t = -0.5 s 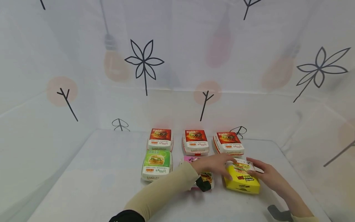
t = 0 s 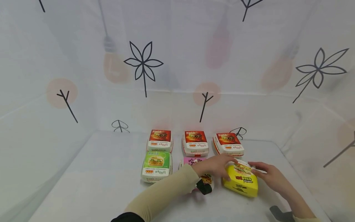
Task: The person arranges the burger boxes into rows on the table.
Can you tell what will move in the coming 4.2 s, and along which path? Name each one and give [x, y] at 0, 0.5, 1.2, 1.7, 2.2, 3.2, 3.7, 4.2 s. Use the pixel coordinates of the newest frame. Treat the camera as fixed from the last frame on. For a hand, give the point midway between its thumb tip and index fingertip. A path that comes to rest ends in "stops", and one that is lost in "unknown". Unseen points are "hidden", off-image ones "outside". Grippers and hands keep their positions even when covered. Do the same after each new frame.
left hand: [241, 172] [238, 168] [245, 177] [242, 172] [239, 170] [235, 166] [237, 166] unknown

